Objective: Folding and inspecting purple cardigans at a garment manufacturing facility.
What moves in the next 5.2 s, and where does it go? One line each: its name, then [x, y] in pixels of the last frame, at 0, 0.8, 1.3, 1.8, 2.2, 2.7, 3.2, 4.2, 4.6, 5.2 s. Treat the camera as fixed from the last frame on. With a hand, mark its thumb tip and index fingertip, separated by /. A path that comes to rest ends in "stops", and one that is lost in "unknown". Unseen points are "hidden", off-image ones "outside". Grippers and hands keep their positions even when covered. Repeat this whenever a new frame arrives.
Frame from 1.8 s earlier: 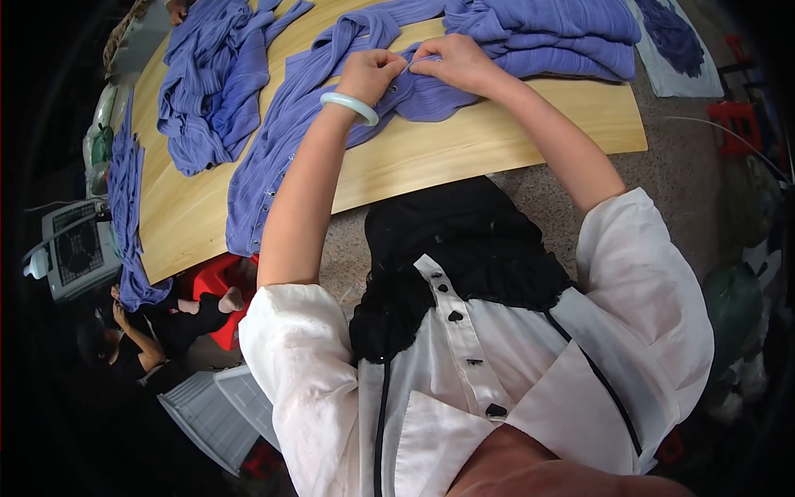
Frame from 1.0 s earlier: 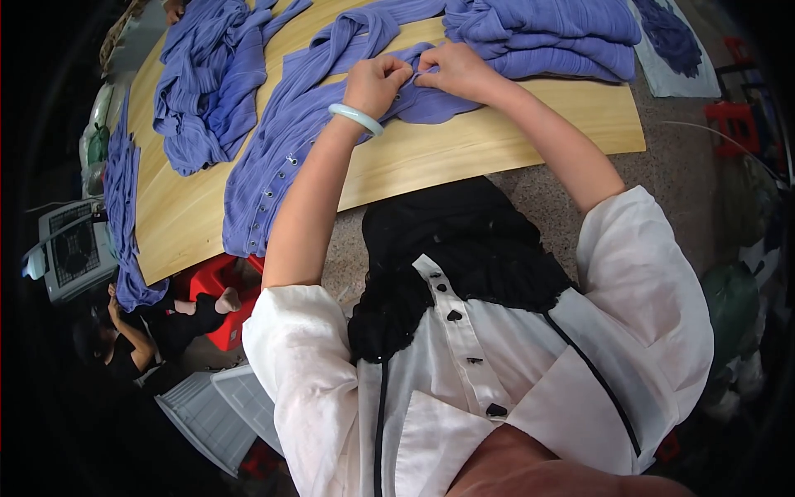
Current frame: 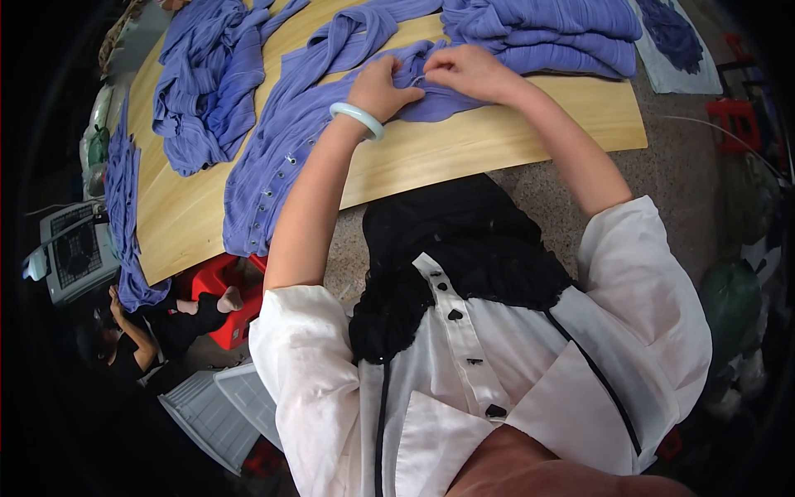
purple ribbed cardigan with metal clasps: [318, 112] [313, 129] [317, 120] [312, 126] [313, 126] [306, 128] [310, 129] [313, 125] [310, 126] [318, 145]
left hand: [421, 91]/[396, 67] [361, 142]/[368, 138] [351, 138]/[360, 133] [364, 129]/[373, 125] [378, 124]/[375, 114] [398, 93]/[389, 106] [395, 89]/[389, 101] [415, 78]/[412, 80] [413, 70]/[415, 70] [374, 122]/[364, 110]
right hand: [434, 73]/[431, 65] [424, 55]/[421, 46] [437, 83]/[431, 76] [414, 26]/[408, 21] [420, 118]/[422, 105] [415, 117]/[413, 106] [407, 101]/[408, 97] [428, 88]/[430, 83] [423, 87]/[427, 83] [444, 75]/[448, 68]

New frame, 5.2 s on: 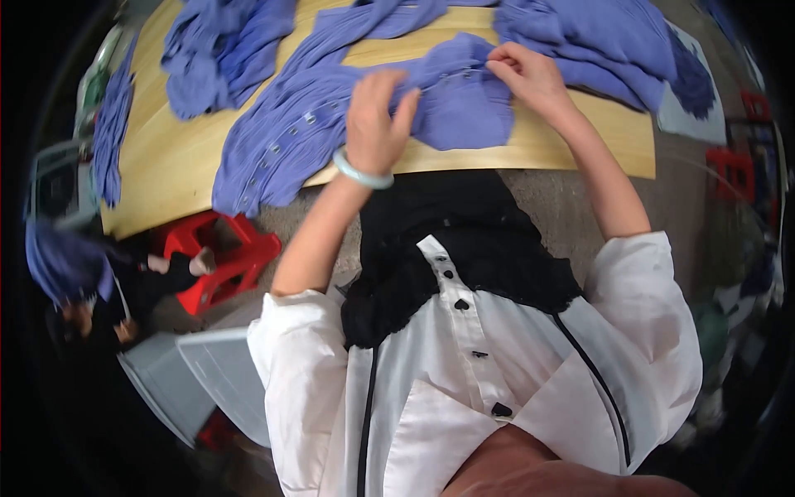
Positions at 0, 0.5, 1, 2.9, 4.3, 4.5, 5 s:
purple ribbed cardigan with metal clasps: [342, 106] [320, 128] [331, 108] [371, 44] [390, 72] [381, 68] [372, 76]
left hand: [413, 92]/[406, 79] [289, 199]/[307, 192] [273, 195]/[264, 187] [99, 65]/[97, 69] [300, 211]/[316, 190] [273, 214]/[277, 207] [229, 179]/[239, 186]
right hand: [490, 65]/[493, 60] [257, 123]/[251, 111] [254, 109]/[252, 100] unknown

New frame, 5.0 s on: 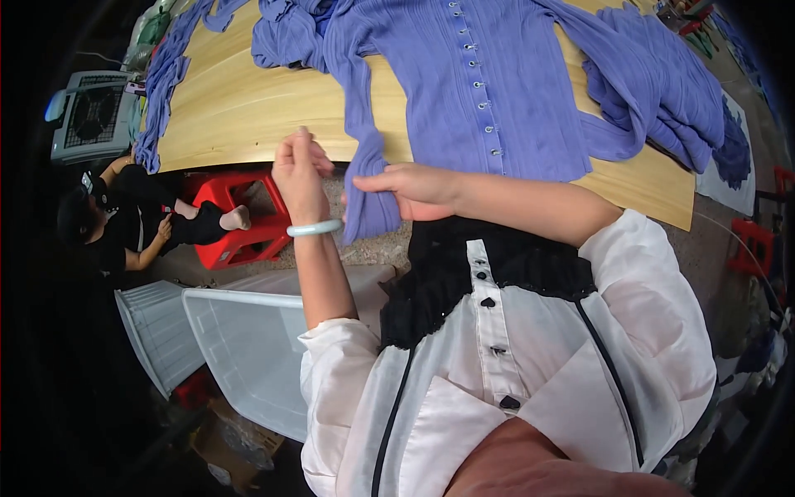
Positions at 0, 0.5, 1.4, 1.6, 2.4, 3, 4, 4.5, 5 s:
purple ribbed cardigan with metal clasps: [472, 68] [465, 66] [467, 48] [472, 51] [478, 58] [478, 62] [489, 59] [484, 62] [481, 69]
left hand: [310, 129]/[318, 138] [333, 90]/[345, 101] outside/[345, 4] [405, 17]/[392, 16] [418, 34]/[417, 46] [417, 28]/[418, 43] [501, 74]/[489, 90] [511, 70]/[518, 55] [489, 61]/[499, 53]
right hand: [356, 178]/[347, 197] [358, 144]/[323, 189] [499, 153]/[474, 147] [521, 147]/[498, 145] [521, 157]/[493, 169] [540, 177]/[518, 184] [558, 169]/[524, 191] [553, 193]/[551, 190] [542, 195]/[556, 156]

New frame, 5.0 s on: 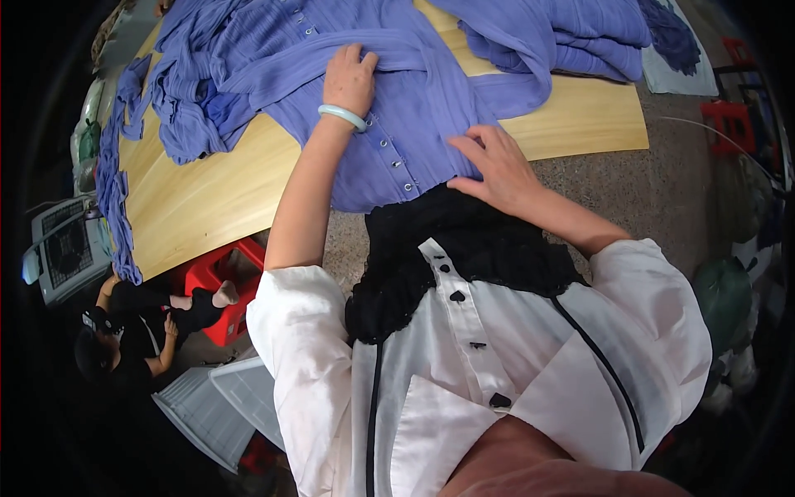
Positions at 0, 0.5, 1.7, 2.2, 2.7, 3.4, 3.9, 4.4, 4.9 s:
purple ribbed cardigan with metal clasps: [354, 84] [350, 77] [353, 74] [346, 75] [334, 72] [344, 78] stops
left hand: [366, 68]/[372, 54] [361, 89]/[366, 79] [313, 119]/[353, 109] [407, 106]/[420, 108] [512, 86]/[458, 40] [324, 114]/[316, 117] [301, 118]/[302, 131] [327, 134]/[330, 134] [319, 146]/[313, 133]
right hand: [461, 180]/[459, 137] [474, 120]/[468, 102] [486, 58]/[492, 26] [537, 68]/[541, 61] outside outside outside outside [318, 9]/[319, 1]

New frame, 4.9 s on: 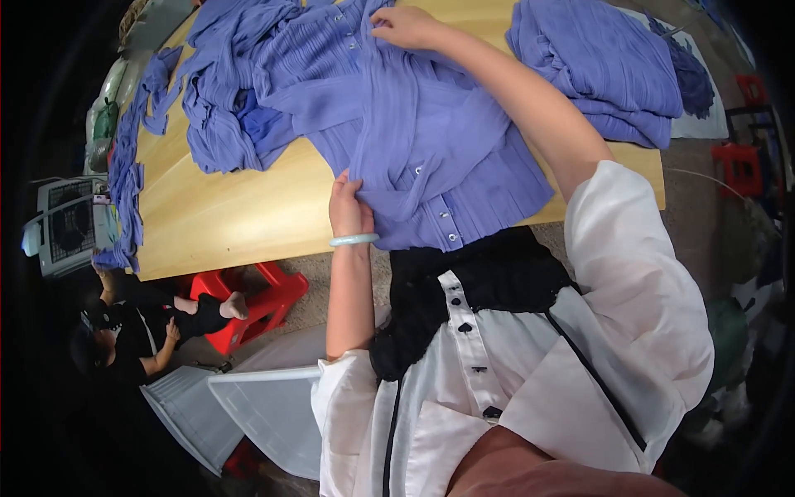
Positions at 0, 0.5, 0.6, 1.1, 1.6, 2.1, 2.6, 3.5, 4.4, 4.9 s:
purple ribbed cardigan with metal clasps: [388, 112] [395, 114] [395, 118] [400, 121] [396, 131] [405, 130] [408, 133] [394, 108] [406, 128] [395, 122]
left hand: [360, 177]/[355, 162] [384, 180]/[381, 157] [410, 193]/[403, 171] [370, 217]/[371, 201] [357, 233]/[355, 235] [389, 216]/[388, 204] [383, 207]/[389, 187] [360, 174]/[355, 178] [402, 251]/[395, 215] [395, 241]/[394, 195]
right hand: [373, 32]/[373, 23] [474, 134]/[458, 116] [478, 130]/[467, 116] [438, 104]/[437, 97] [489, 168]/[476, 147] [415, 166]/[391, 160] [456, 201]/[441, 193] [411, 58]/[398, 59] [542, 178]/[502, 149] [514, 152]/[479, 143]

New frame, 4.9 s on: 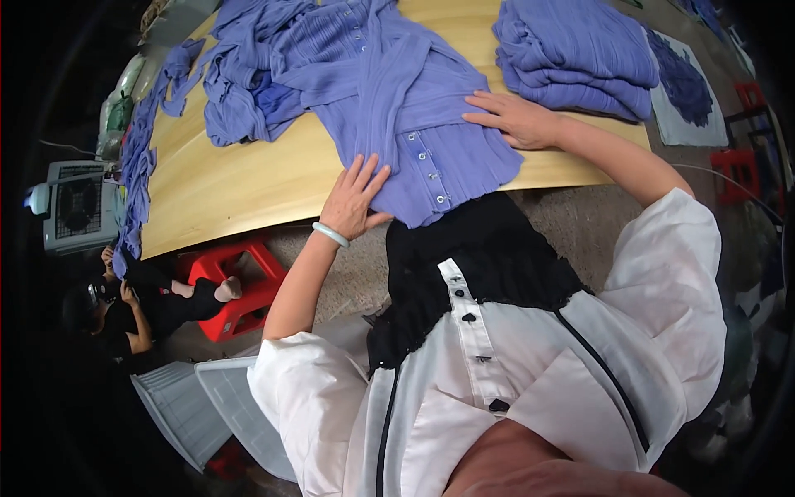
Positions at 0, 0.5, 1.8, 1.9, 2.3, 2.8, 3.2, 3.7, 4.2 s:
purple ribbed cardigan with metal clasps: [390, 97] [383, 87] [393, 104] [398, 101] [385, 96] [401, 68] outside [580, 42] [558, 33]
left hand: [387, 213]/[387, 165] [370, 174]/[373, 155] [298, 94]/[297, 109] [314, 106]/[296, 122] [336, 120]/[335, 121] [284, 88]/[303, 74] outside [538, 21]/[512, 6] [391, 48]/[376, 43]
right hand: [502, 127]/[467, 116] [481, 114]/[466, 109] [432, 44]/[446, 34] [442, 52]/[460, 44] [423, 89]/[428, 84] [460, 12]/[440, 17] outside [640, 47]/[645, 40] [595, 38]/[593, 25]

